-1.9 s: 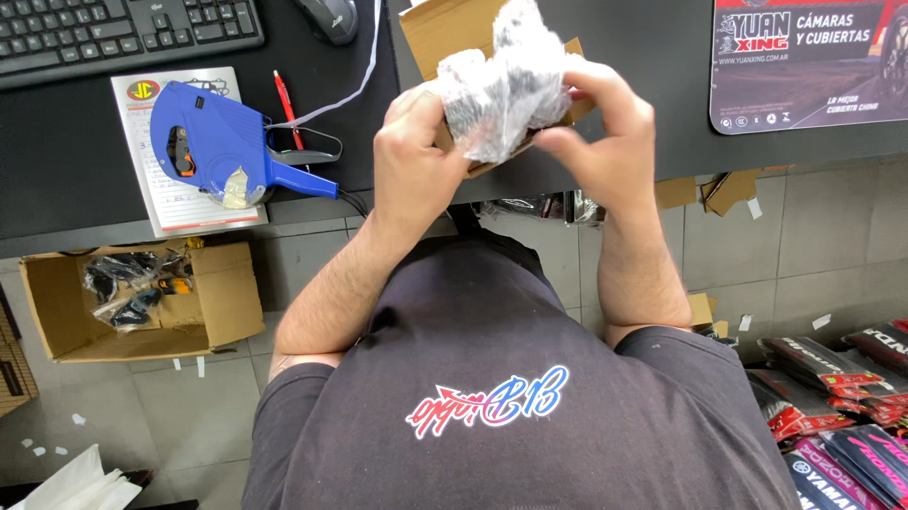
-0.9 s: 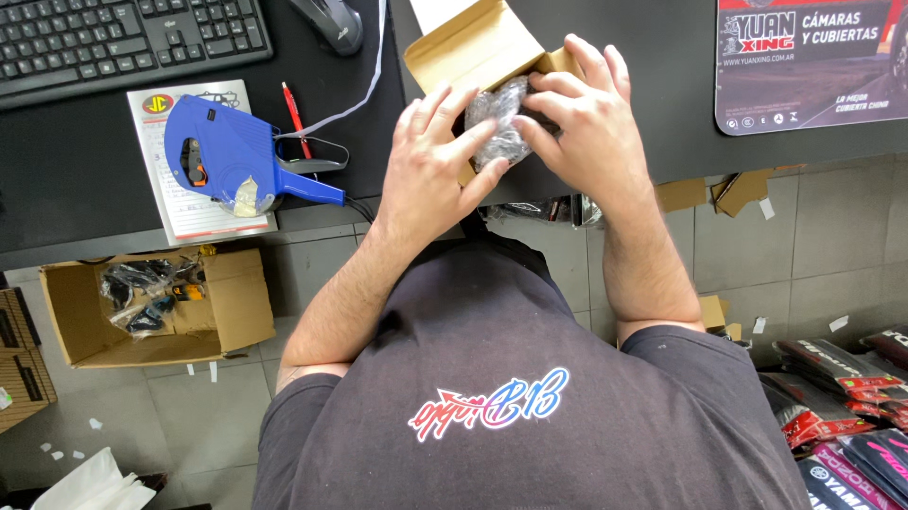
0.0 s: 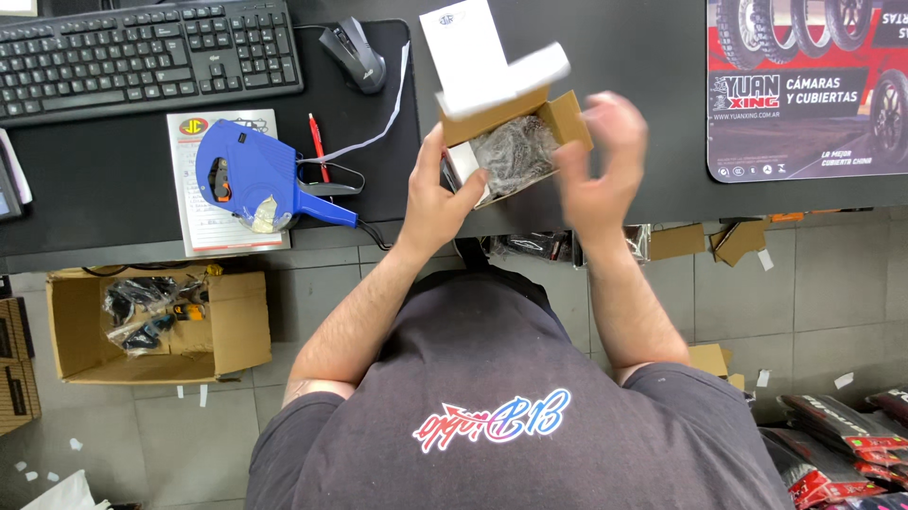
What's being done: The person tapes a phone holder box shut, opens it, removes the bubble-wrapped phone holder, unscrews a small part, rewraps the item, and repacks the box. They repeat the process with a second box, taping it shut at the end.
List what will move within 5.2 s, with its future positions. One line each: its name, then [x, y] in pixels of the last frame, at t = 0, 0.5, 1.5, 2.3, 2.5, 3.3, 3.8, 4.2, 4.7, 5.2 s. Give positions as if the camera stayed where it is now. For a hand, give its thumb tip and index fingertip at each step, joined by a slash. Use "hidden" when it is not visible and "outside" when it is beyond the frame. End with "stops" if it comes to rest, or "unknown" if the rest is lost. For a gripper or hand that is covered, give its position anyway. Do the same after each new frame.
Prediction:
white phone holder box: [508, 135] [512, 147] [513, 166] [508, 168] [504, 167] [437, 250] [368, 274] [220, 272] [52, 205] [90, 199]
left hand: [480, 173]/[452, 123] [447, 163]/[459, 154] [513, 220]/[503, 182] [494, 211]/[504, 193] [490, 206]/[504, 191] [422, 310]/[416, 302] [363, 320]/[315, 295] [227, 307]/[195, 286] [51, 239]/[54, 227] [125, 252]/[23, 261]
right hand: [567, 142]/[580, 116] [577, 160]/[565, 111] [555, 154]/[551, 115] [540, 167]/[540, 97] [542, 160]/[537, 95] [496, 234]/[490, 230] [404, 252]/[405, 251] [277, 261]/[260, 220] [298, 242]/[289, 194] [304, 213]/[312, 173]

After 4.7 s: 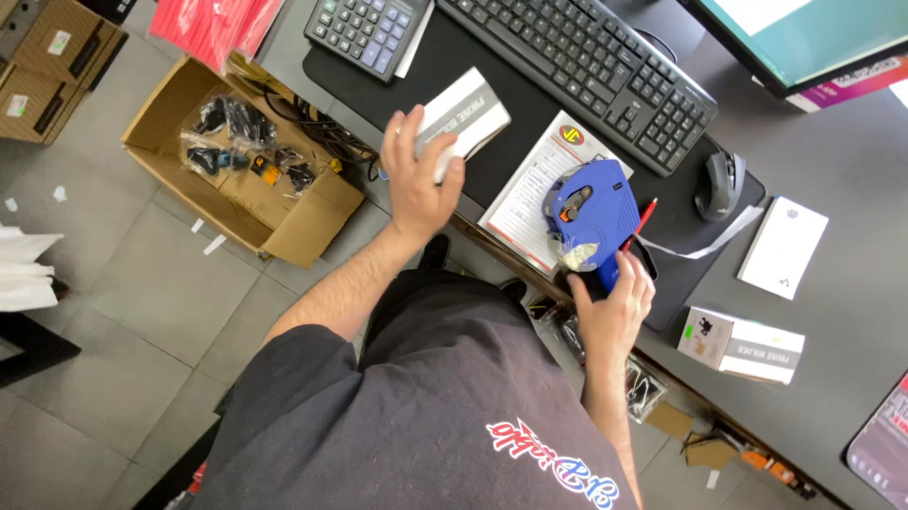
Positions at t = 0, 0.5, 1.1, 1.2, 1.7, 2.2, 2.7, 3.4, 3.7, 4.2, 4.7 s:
white phone holder box: [458, 122] [481, 136] [481, 136] [481, 136] [481, 136] [481, 136] [481, 136] [510, 193] [524, 211] [451, 233] [436, 238]
blue price label gun: [592, 217] [605, 215] [620, 368] [612, 354] [557, 336] [550, 339] [554, 340] [583, 313] [562, 302] [609, 333] [562, 324]
left hand: [458, 159]/[452, 142] [470, 197]/[411, 150] [585, 366]/[594, 342] [569, 358]/[575, 337] [479, 208]/[474, 202] [467, 187]/[458, 181] [418, 178]/[411, 173] [507, 247]/[476, 201] [501, 254]/[487, 243] [408, 256]/[411, 186] [381, 258]/[416, 205]
right hand: [571, 281]/[618, 255] [598, 267]/[634, 246] [581, 343]/[582, 311] [564, 356]/[561, 323] [566, 330]/[567, 323] [560, 331]/[564, 321] [555, 330]/[561, 318] [549, 324]/[559, 309] [558, 323]/[565, 307] [587, 375]/[589, 333] [552, 363]/[585, 364]

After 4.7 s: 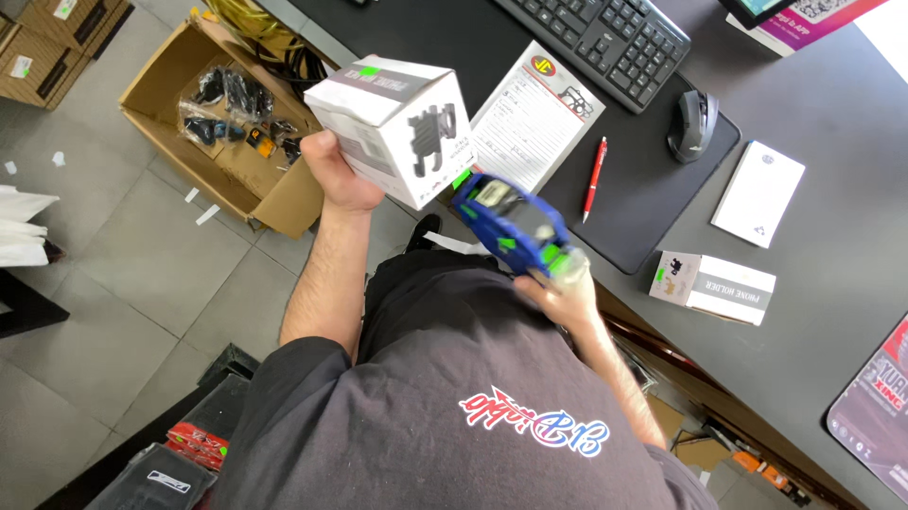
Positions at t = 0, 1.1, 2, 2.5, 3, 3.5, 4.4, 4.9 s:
white phone holder box: [389, 130] [434, 145] [454, 151] [455, 157] [374, 176] [348, 176] [345, 191] [349, 199]
blue price label gun: [516, 229] [563, 150] [575, 149] [575, 149] [561, 154] [648, 158] [528, 245] [532, 236]
green price sticker: [461, 178] [487, 196] [524, 192] [514, 199] [373, 233] [326, 233] [327, 263] [348, 271]
left hand: [329, 137]/[364, 82] [379, 142]/[408, 102] [398, 156]/[426, 120] [401, 157]/[436, 95] [371, 141]/[442, 115] [367, 175]/[429, 107] [348, 145]/[423, 126] [323, 111]/[419, 123]
right hand: [508, 275]/[544, 281] [583, 199]/[584, 183] [527, 196]/[524, 201] [528, 191]/[527, 209] [549, 221]/[601, 181] [609, 226]/[632, 211] [501, 325]/[485, 285] [496, 289]/[505, 307]

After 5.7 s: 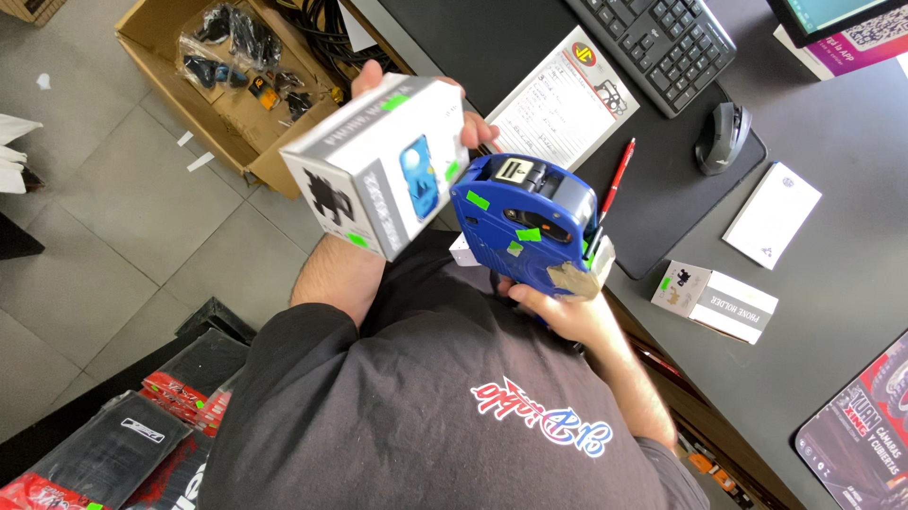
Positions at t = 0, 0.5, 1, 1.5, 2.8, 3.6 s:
white phone holder box: [376, 164] [384, 103] [483, 68] [462, 52] [623, 294] [728, 354]
blue price label gun: [531, 224] [554, 226] [549, 223] [522, 193] [657, 167] [657, 167]
green price sticker: [357, 241] [423, 151] hidden hidden hidden hidden
left hand: [373, 66]/[460, 100] [290, 68]/[426, 16] [465, 108]/[403, 41] [436, 97]/[378, 24] [579, 320]/[617, 243] [728, 357]/[724, 357]
right hand: [513, 291]/[507, 279] [525, 297]/[524, 272] [510, 260]/[544, 223] [508, 240]/[531, 231] [583, 327]/[683, 300] [726, 374]/[759, 378]

